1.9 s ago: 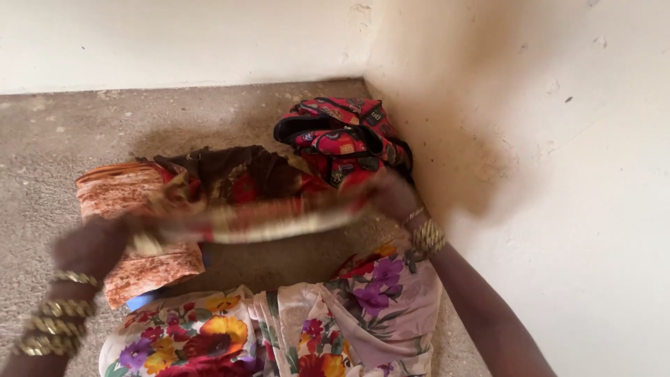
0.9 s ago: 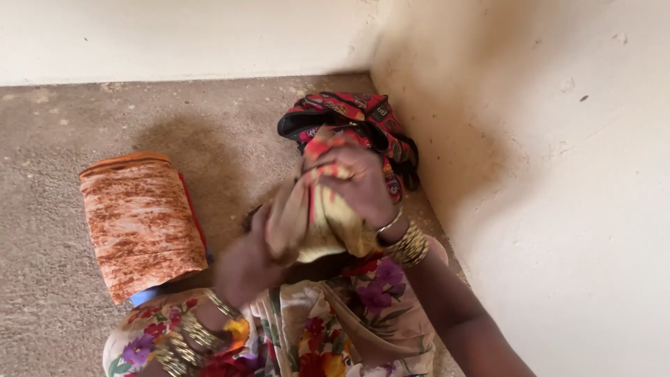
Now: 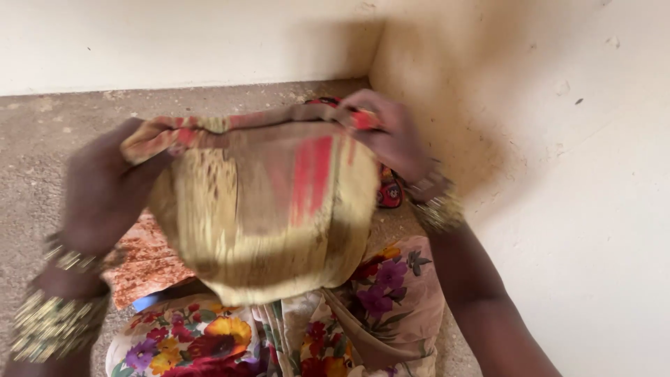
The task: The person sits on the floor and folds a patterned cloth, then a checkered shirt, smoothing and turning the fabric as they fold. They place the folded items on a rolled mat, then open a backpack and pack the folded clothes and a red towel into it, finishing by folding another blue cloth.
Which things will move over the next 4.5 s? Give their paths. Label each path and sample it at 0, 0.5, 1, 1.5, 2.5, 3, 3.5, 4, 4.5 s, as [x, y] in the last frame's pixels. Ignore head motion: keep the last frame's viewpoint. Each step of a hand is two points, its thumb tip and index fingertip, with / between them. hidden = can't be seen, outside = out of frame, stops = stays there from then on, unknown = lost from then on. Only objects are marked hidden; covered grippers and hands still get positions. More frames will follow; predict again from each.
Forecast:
gold and red patterned cloth: [264, 204] [255, 101] [264, 222] [255, 233] [264, 238] [266, 246] [267, 247] [260, 170] [266, 229]
left hand: [172, 151]/[166, 137] [174, 95]/[156, 91] [285, 304]/[276, 294] [324, 309]/[321, 297] [247, 236]/[240, 246] [219, 236]/[236, 241] [234, 240]/[245, 245] [174, 146]/[188, 165] [234, 259]/[217, 265]
right hand: [352, 135]/[349, 116] [340, 71]/[341, 48] [345, 258]/[334, 254] [292, 235]/[286, 222] [302, 221]/[313, 211] [292, 219]/[287, 221] [314, 195]/[287, 206] [314, 125]/[311, 111] [313, 240]/[308, 220]

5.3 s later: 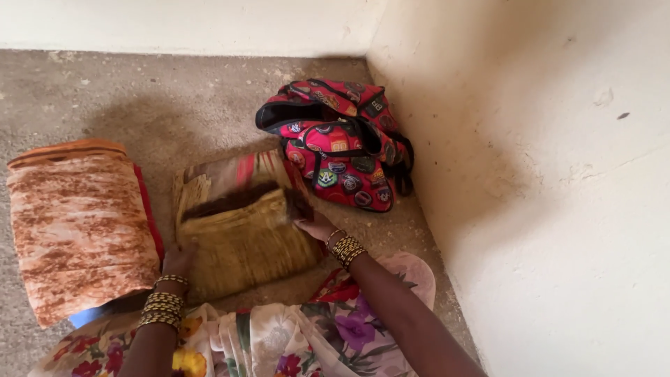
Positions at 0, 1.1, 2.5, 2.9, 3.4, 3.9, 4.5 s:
gold and red patterned cloth: [246, 227] [249, 225] [248, 225] [251, 226] [256, 238] [252, 217] [249, 225]
left hand: [199, 232]/[188, 237] [212, 261]/[177, 249] [215, 271]/[184, 252] [223, 275]/[213, 245] [230, 286]/[232, 273] [202, 206]/[172, 195] [215, 233]/[190, 230]
right hand: [287, 215]/[295, 215] [292, 237]/[295, 220] [292, 216]/[304, 215] [297, 232]/[298, 219] [323, 251]/[324, 248] [321, 194]/[321, 188] [302, 211]/[310, 207]

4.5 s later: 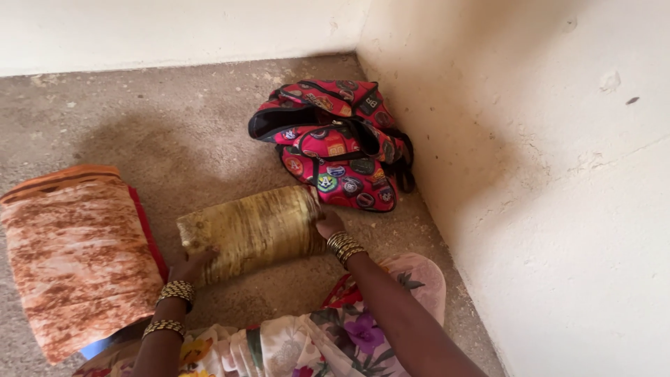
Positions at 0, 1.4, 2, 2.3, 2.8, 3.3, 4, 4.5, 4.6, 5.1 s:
gold and red patterned cloth: [252, 232] [264, 229] [239, 231] [181, 188] [191, 223] [187, 219] stops
pink patterned bag: [335, 142] [335, 142] [335, 142] [335, 142] [335, 142] [336, 144] [311, 176] [314, 177] [314, 176] [365, 134]
left hand: [218, 244]/[193, 243] [257, 235]/[256, 225] [254, 232]/[258, 221] [227, 233]/[222, 226] [246, 249]/[215, 218] [286, 219]/[278, 201] [289, 228]/[279, 211] [302, 232]/[257, 211] [303, 236]/[257, 214] [339, 204]/[337, 183]
right hand: [305, 213]/[312, 208] [313, 206]/[320, 210] [277, 187]/[268, 184] [223, 178]/[222, 168] [259, 222]/[254, 209] [319, 172]/[318, 166] [293, 193]/[296, 181] [307, 181]/[309, 185] [309, 178]/[313, 179] [378, 147]/[371, 143]

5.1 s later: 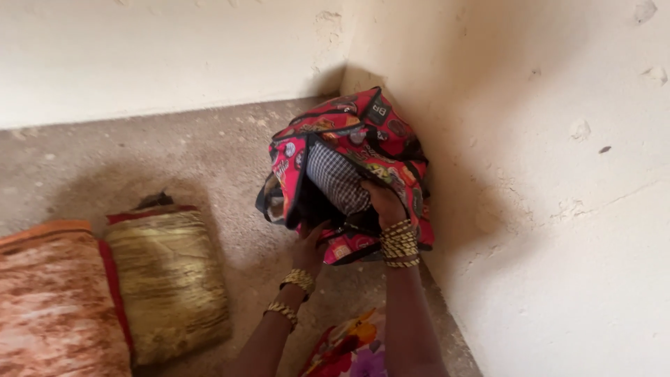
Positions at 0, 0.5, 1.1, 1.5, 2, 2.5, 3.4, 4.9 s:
pink patterned bag: [351, 173] [358, 181] [336, 201] stops
blue checkered shirt: [337, 178] [294, 222] [200, 287] [228, 284] [233, 283] [230, 286] [244, 309] [247, 234]
left hand: [330, 242]/[327, 220] [293, 253]/[293, 240] [159, 306]/[192, 274] [128, 324]/[160, 287] [191, 298]/[206, 292] [181, 295]/[204, 281] [212, 308]/[218, 292] [150, 268]/[149, 265]
right hand: [366, 182]/[360, 178] [314, 213]/[313, 199] [244, 305]/[239, 307] [299, 240]/[294, 239] [252, 294]/[263, 275] [233, 298]/[230, 293] [246, 340]/[229, 332] [289, 208]/[291, 202]

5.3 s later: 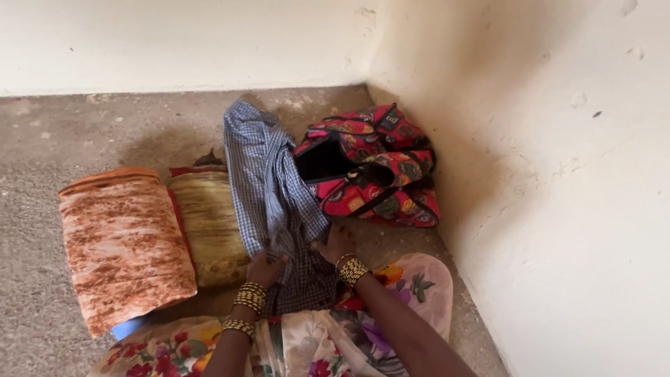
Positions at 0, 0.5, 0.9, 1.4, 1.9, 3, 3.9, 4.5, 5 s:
blue checkered shirt: [277, 204] [261, 210] [267, 206] [254, 200] [258, 198] [239, 224] [260, 245] [267, 249] [252, 256]
left hand: [294, 249]/[265, 238] [186, 246]/[182, 238] [302, 251]/[290, 256] [281, 239]/[289, 243] [289, 252]/[293, 255] [219, 248]/[217, 249] [326, 313]/[323, 304] [306, 277]/[310, 284] [186, 266]/[189, 276]
right hand: [312, 241]/[332, 212] [309, 229]/[305, 227] [313, 234]/[307, 230] [292, 251]/[280, 240] [291, 253]/[288, 247] [306, 242]/[300, 240] [251, 220]/[250, 222] [297, 239]/[316, 216] [307, 285]/[306, 262]

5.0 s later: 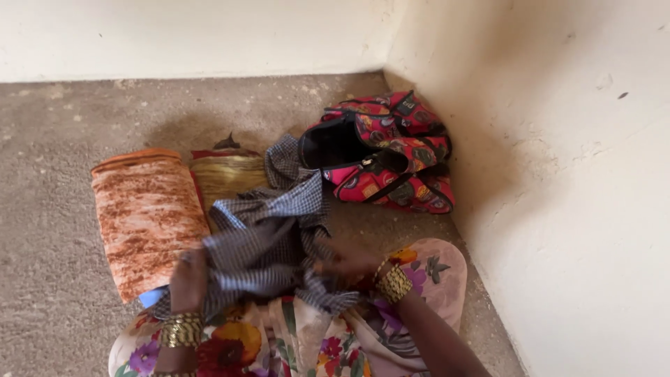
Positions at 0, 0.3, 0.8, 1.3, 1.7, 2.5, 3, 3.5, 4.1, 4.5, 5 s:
blue checkered shirt: [267, 239] [278, 238] [285, 237] [261, 66] [213, 224] [211, 228] [221, 225] [229, 225] [222, 228] [218, 228] [211, 220]
left hand: [205, 247]/[208, 257] [219, 280]/[220, 269] [42, 219]/[61, 194] outside [113, 275]/[103, 291] [277, 248]/[258, 243] [284, 257]/[268, 253] [290, 292]/[279, 286] [248, 283]/[238, 282] [269, 277]/[259, 267] [177, 278]/[163, 266]
right hand: [320, 269]/[319, 247] [338, 231]/[332, 227] [467, 193]/[453, 178] [440, 102]/[428, 90] [339, 201]/[334, 202] [296, 270]/[290, 267] [279, 197]/[274, 186] [263, 153]/[278, 140] [242, 213]/[241, 205] [282, 252]/[275, 248] [299, 260]/[297, 258]

